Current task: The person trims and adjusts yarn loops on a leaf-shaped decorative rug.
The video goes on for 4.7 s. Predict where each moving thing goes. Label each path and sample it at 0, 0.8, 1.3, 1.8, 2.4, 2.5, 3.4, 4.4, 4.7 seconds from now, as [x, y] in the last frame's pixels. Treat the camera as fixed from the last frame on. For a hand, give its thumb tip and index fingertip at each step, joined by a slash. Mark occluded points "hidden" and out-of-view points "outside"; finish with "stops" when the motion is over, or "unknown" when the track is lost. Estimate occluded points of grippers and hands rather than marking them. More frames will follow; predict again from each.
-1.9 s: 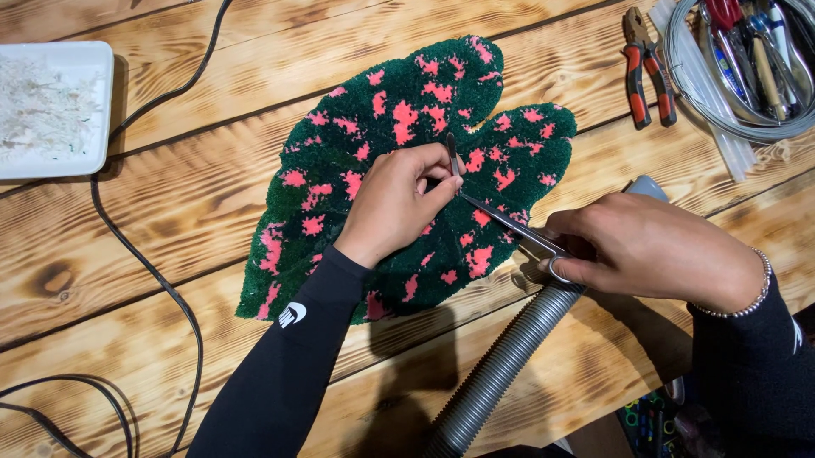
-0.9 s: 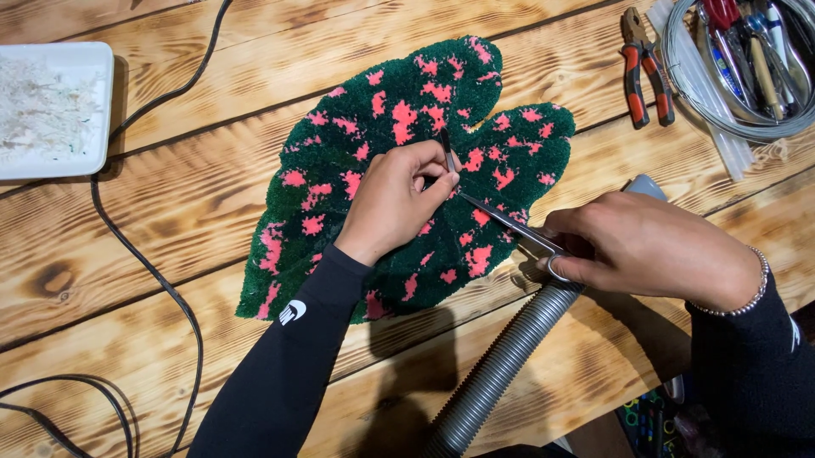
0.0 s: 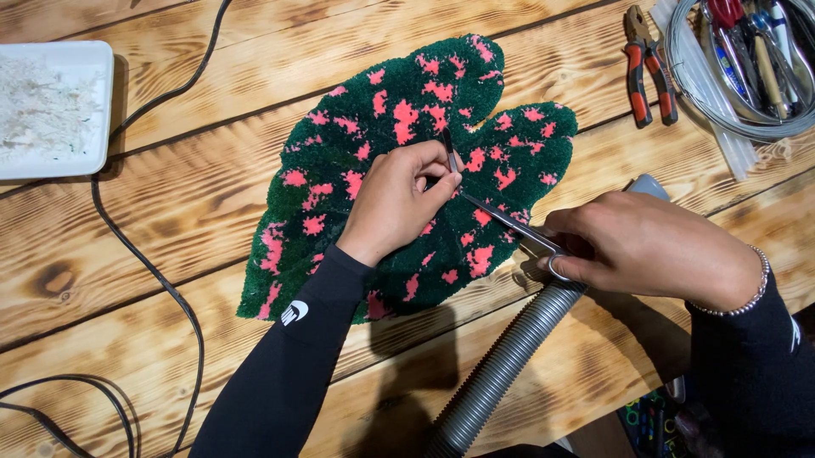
metal tweezers: [452, 159] [454, 159] [457, 161] [455, 157] [458, 160] [458, 161] [454, 156] [413, 128] [387, 137]
left hand: [457, 174]/[446, 177] [460, 179]/[451, 177] [462, 180]/[453, 179] [461, 176]/[453, 176] [461, 179]/[454, 177] [462, 179]/[454, 179] [461, 175]/[452, 176] [423, 154]/[421, 152] [394, 165]/[387, 167]

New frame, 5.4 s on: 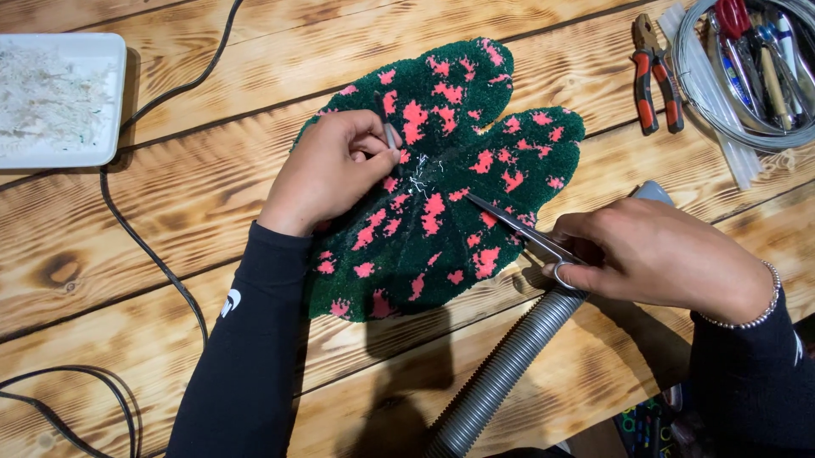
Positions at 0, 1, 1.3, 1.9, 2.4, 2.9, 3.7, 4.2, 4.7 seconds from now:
metal tweezers: [391, 141] [451, 157] [452, 158] [460, 160] [461, 160] [461, 158] [461, 158] [462, 159] [434, 136]
left hand: [391, 156]/[380, 157] [458, 181]/[455, 174] [459, 181]/[457, 176] [464, 183]/[463, 177] [466, 181]/[460, 179] [463, 178]/[459, 178] [465, 177]/[458, 178] [466, 177]/[458, 179] [442, 159]/[438, 157]

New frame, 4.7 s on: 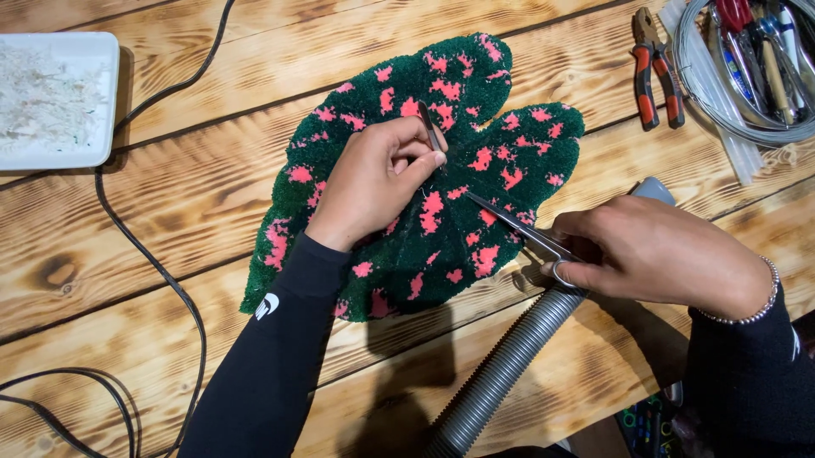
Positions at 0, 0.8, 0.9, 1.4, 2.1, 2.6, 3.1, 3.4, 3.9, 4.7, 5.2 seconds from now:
metal scissors: [527, 230] [526, 227] [534, 194] [503, 135] stops
metal tweezers: [432, 134] [443, 139] [431, 122] [482, 155] [521, 156] [499, 182] [501, 180] [473, 188] [502, 168] [539, 133] [499, 135]
left hand: [440, 157]/[436, 155] [450, 168]/[444, 161] [434, 152]/[437, 141] [474, 185]/[456, 144] [453, 245]/[452, 211] [454, 248]/[448, 219] [433, 209]/[430, 193] [427, 201]/[437, 177] [431, 175]/[423, 178] [432, 160]/[421, 145] [433, 167]/[430, 157]
right hand: [553, 277]/[559, 249] [555, 273]/[565, 252] [554, 244]/[561, 214] [501, 183]/[496, 149] [511, 171]/[511, 147] [487, 194]/[487, 181] [485, 192]/[485, 183] [463, 201]/[457, 185] [488, 182]/[490, 165] [519, 148]/[522, 123] [485, 152]/[488, 133]

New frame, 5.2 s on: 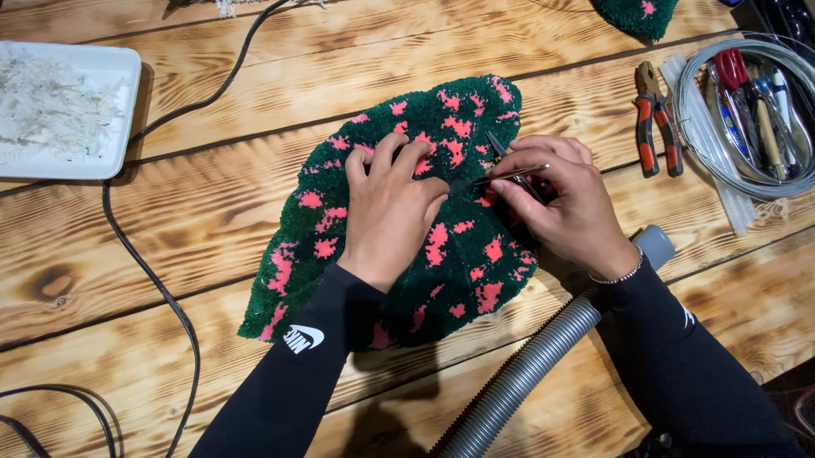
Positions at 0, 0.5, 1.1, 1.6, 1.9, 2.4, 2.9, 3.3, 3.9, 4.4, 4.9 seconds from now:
metal tweezers: [512, 174] [477, 187] [474, 187] [476, 186] [475, 185] [483, 176] [477, 185] [484, 181] [485, 177] [480, 183] [489, 168]
left hand: [444, 200]/[441, 190] [423, 176]/[419, 159] [423, 179]/[415, 164] [420, 179]/[415, 164] [421, 179]/[416, 163] [421, 177]/[416, 162] [419, 177]/[414, 162] [421, 178]/[416, 163] [430, 179]/[412, 162] [429, 180]/[413, 162] [429, 188]/[414, 161]
right hand: [497, 189]/[501, 171] [462, 205]/[463, 193] [461, 206]/[463, 193] [461, 206]/[463, 193] [461, 204]/[463, 193] [465, 195]/[471, 180] [462, 204]/[463, 190] [465, 201]/[466, 188] [466, 195]/[471, 182] [463, 203]/[465, 191] [471, 185]/[474, 170]

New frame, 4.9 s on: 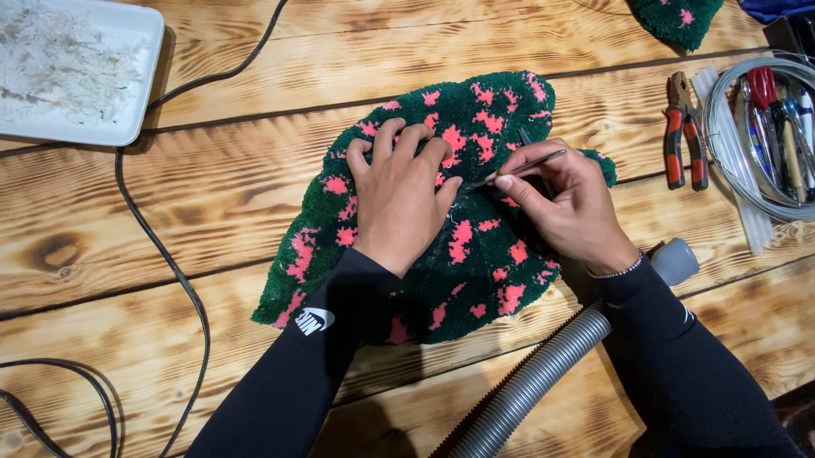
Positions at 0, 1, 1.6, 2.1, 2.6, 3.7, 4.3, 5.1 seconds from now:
metal scissors: [530, 144] [546, 185] [553, 201] [552, 212] [539, 235] [529, 232] stops
metal tweezers: [522, 168] [458, 162] [451, 176] [455, 177] [458, 175] [457, 169] stops
left hand: [455, 184]/[443, 154] [455, 182]/[452, 168] [463, 192]/[459, 185] stops
right hand: [502, 184]/[506, 169] [558, 238]/[568, 208] [564, 252]/[585, 240] [559, 267]/[601, 252] [568, 285]/[574, 259] [562, 280]/[558, 253] [561, 275]/[554, 243] [556, 274]/[551, 240]

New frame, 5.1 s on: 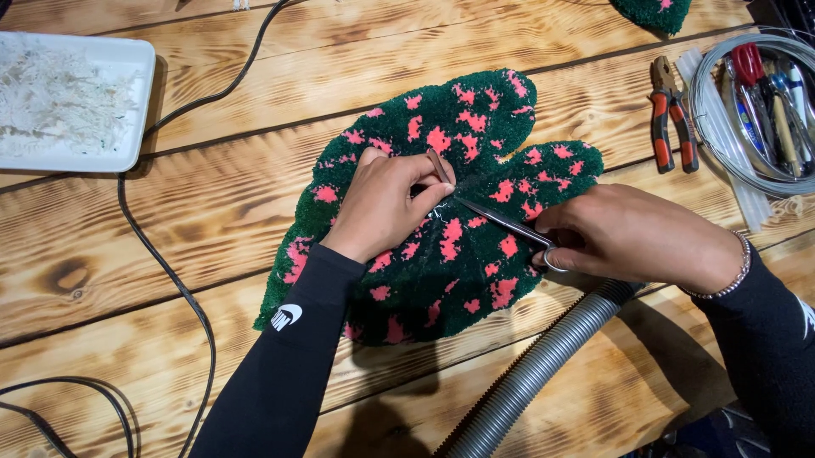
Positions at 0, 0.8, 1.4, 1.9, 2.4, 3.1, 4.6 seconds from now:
metal tweezers: [439, 168] [415, 157] [443, 168] [446, 172] [444, 170] [447, 173] [442, 165]
left hand: [449, 189]/[444, 191] [421, 179]/[415, 178] [450, 190]/[442, 187] [451, 192]/[446, 189] [450, 191]/[445, 188] [453, 192]/[448, 189] [454, 183]/[451, 187]
right hand: [545, 265]/[539, 232] [551, 275]/[554, 244] [545, 274]/[546, 241] [540, 277]/[547, 254] [544, 272]/[544, 238] [548, 270]/[546, 235] [549, 274]/[550, 242]

